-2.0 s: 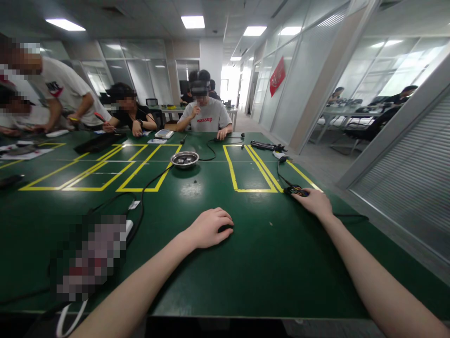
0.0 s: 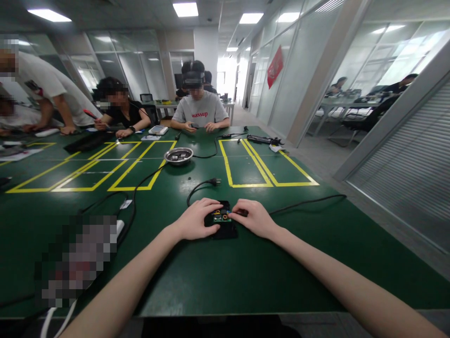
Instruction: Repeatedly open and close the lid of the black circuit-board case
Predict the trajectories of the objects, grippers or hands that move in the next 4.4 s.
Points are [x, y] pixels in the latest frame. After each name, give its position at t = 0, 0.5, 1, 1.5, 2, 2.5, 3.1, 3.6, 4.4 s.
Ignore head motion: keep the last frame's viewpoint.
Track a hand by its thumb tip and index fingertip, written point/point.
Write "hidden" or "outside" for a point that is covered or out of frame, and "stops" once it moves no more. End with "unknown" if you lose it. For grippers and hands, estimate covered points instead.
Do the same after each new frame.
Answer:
green circuit board with power cord: [222, 217] [224, 229] [225, 231] [224, 227] stops
black plastic case lid: [222, 205] [222, 205] [222, 205] [222, 205] [222, 205] [219, 212] [219, 218] [220, 222] [221, 223]
left hand: [217, 226]/[224, 209] [211, 228]/[204, 227] [214, 233]/[208, 231] [217, 228]/[212, 229] [213, 217]/[212, 217] [211, 218]/[215, 211] [210, 217]/[211, 216] [218, 221]/[214, 217] [228, 240]/[221, 225]
right hand: [227, 215]/[233, 219] [234, 226]/[237, 231] [233, 228]/[241, 234] [233, 223]/[238, 228] [231, 217]/[223, 205] [231, 217]/[226, 208] [229, 225]/[227, 220] [231, 227]/[225, 222] [231, 232]/[227, 223]

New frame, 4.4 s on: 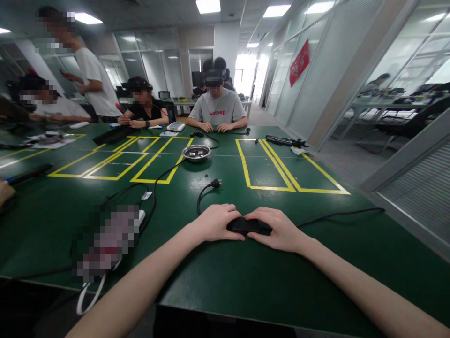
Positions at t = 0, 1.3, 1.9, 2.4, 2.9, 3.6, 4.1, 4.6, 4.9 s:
green circuit board with power cord: [240, 226] [240, 226] [240, 226] [240, 226] [240, 226] [240, 226] [336, 188] [334, 190] [281, 197]
black plastic case lid: [243, 223] [242, 218] [242, 215] [284, 181] [323, 182] [333, 187] [309, 189] [284, 191] [270, 192]
black plastic case base: [243, 231] [244, 227] [242, 220] [283, 186] [321, 188] [318, 194] [319, 193] [314, 191] [270, 202]
left hand: [244, 241]/[237, 225] [244, 226]/[239, 219] [244, 224]/[239, 216] [238, 217]/[245, 199] [240, 224]/[248, 214] [240, 225]/[247, 217] [240, 225]/[246, 219] [240, 225]/[246, 220] [241, 222]/[248, 209]
right hand: [248, 233]/[244, 223] [249, 228]/[239, 211] [248, 223]/[244, 214] [279, 187]/[277, 176] [313, 187]/[322, 182] [331, 186]/[334, 186] [315, 189]/[322, 187] [313, 192]/[317, 189] [273, 203]/[271, 196]

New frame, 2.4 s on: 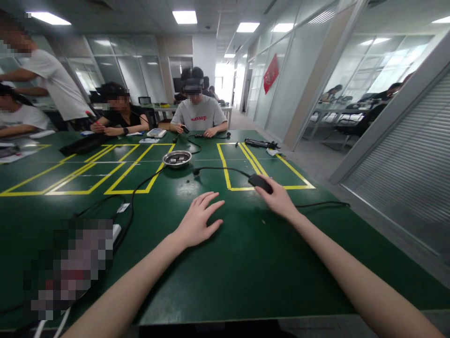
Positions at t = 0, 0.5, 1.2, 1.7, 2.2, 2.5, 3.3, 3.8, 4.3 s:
green circuit board with power cord: [221, 231] [221, 231] [221, 231] [298, 186] [297, 187] [257, 197] [234, 222] [224, 225] [223, 226]
black plastic case lid: [260, 182] [295, 180] [303, 184] [283, 187] [262, 191] [250, 193] [223, 212] stops
black plastic case base: [259, 187] [294, 185] [292, 191] [293, 190] [288, 189] [250, 203] [229, 240] stops
left hand: [220, 221]/[226, 203] [222, 228]/[230, 217] [222, 229]/[229, 220] [222, 229]/[228, 222] [223, 229]/[229, 222] [224, 225]/[229, 212] [226, 239]/[229, 219] [224, 235]/[226, 219] [223, 232]/[226, 220]
right hand: [256, 188]/[254, 177] [286, 185]/[294, 180] [301, 183]/[304, 182] [289, 186]/[294, 184] [287, 190]/[291, 187] [253, 203]/[251, 197] [239, 228]/[240, 222] [230, 227]/[230, 223] [229, 232]/[225, 226]

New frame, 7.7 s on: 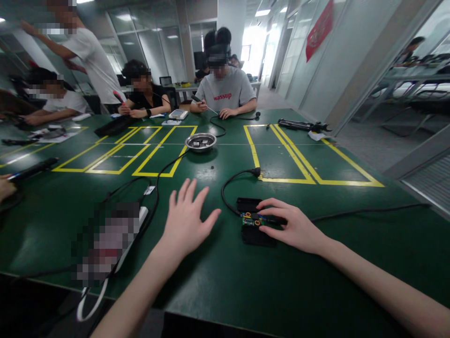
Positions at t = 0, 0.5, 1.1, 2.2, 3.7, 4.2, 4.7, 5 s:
black plastic case lid: [248, 205] [248, 205] [248, 205] [248, 205] [254, 219] [254, 222] stops
left hand: [214, 209]/[205, 189] [248, 222]/[251, 208] [238, 210]/[238, 210] [242, 217]/[242, 221] [237, 222]/[244, 223] [244, 235]/[248, 225] [181, 199]/[163, 181] [179, 198]/[160, 182]
right hand: [261, 225]/[256, 219] [265, 214]/[259, 210] [263, 213]/[260, 215] [263, 218]/[263, 223] [262, 234]/[254, 222] [261, 235]/[263, 233] stops

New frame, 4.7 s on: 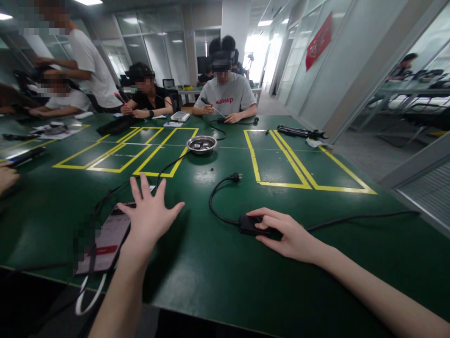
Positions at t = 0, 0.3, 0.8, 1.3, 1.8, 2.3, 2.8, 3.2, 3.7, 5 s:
black plastic case lid: [253, 223] [254, 223] [253, 223] [255, 220] [254, 214] [256, 215] [252, 216] [252, 217] [251, 215] [339, 180]
black plastic case base: [252, 231] [253, 231] [253, 231] [255, 226] [253, 220] [254, 221] [249, 222] [248, 223] [247, 221] [325, 191]
left hand: [181, 199]/[164, 181] [179, 198]/[161, 182] [185, 198]/[168, 181] [256, 235]/[260, 206] [250, 225]/[257, 206] [248, 222]/[251, 212] [253, 227]/[252, 212] [251, 219]/[250, 217] [251, 217]/[248, 211] [248, 229]/[255, 221]
right hand: [260, 236]/[262, 236] [260, 236]/[261, 235] [260, 235]/[261, 236] [256, 227]/[255, 226] [257, 223]/[256, 219] [255, 220]/[251, 213] [256, 224]/[252, 217] [254, 230]/[247, 213] [256, 225]/[245, 202] [345, 177]/[342, 180]

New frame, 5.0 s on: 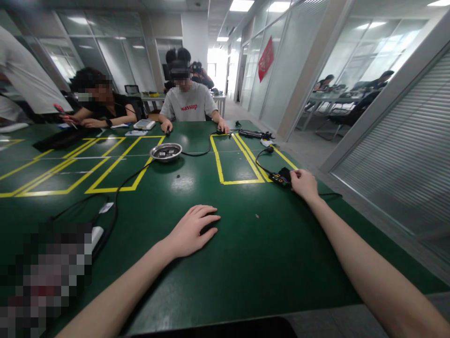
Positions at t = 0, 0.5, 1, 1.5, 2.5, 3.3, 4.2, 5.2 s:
green circuit board with power cord: [279, 179] [287, 174] [281, 176] [229, 215] [217, 223] [211, 220] [213, 223] [210, 224]
black plastic case lid: [286, 173] [269, 179] [249, 187] [223, 196] [220, 204] [215, 200] stops
black plastic case base: [278, 183] [280, 179] [274, 180] [227, 224] [222, 230] stops
left hand: [215, 230]/[222, 221] [215, 230]/[222, 221] [214, 230]/[221, 220] [215, 228]/[219, 207] [210, 226]/[213, 222] [205, 224]/[208, 217] [206, 235]/[208, 221] [211, 230]/[209, 220]
right hand: [289, 170]/[288, 173] [276, 174]/[284, 173] [270, 178]/[281, 177] [223, 232]/[223, 206] [221, 208]/[218, 207] [216, 232]/[215, 212] [233, 216]/[232, 218] [220, 216]/[225, 222]

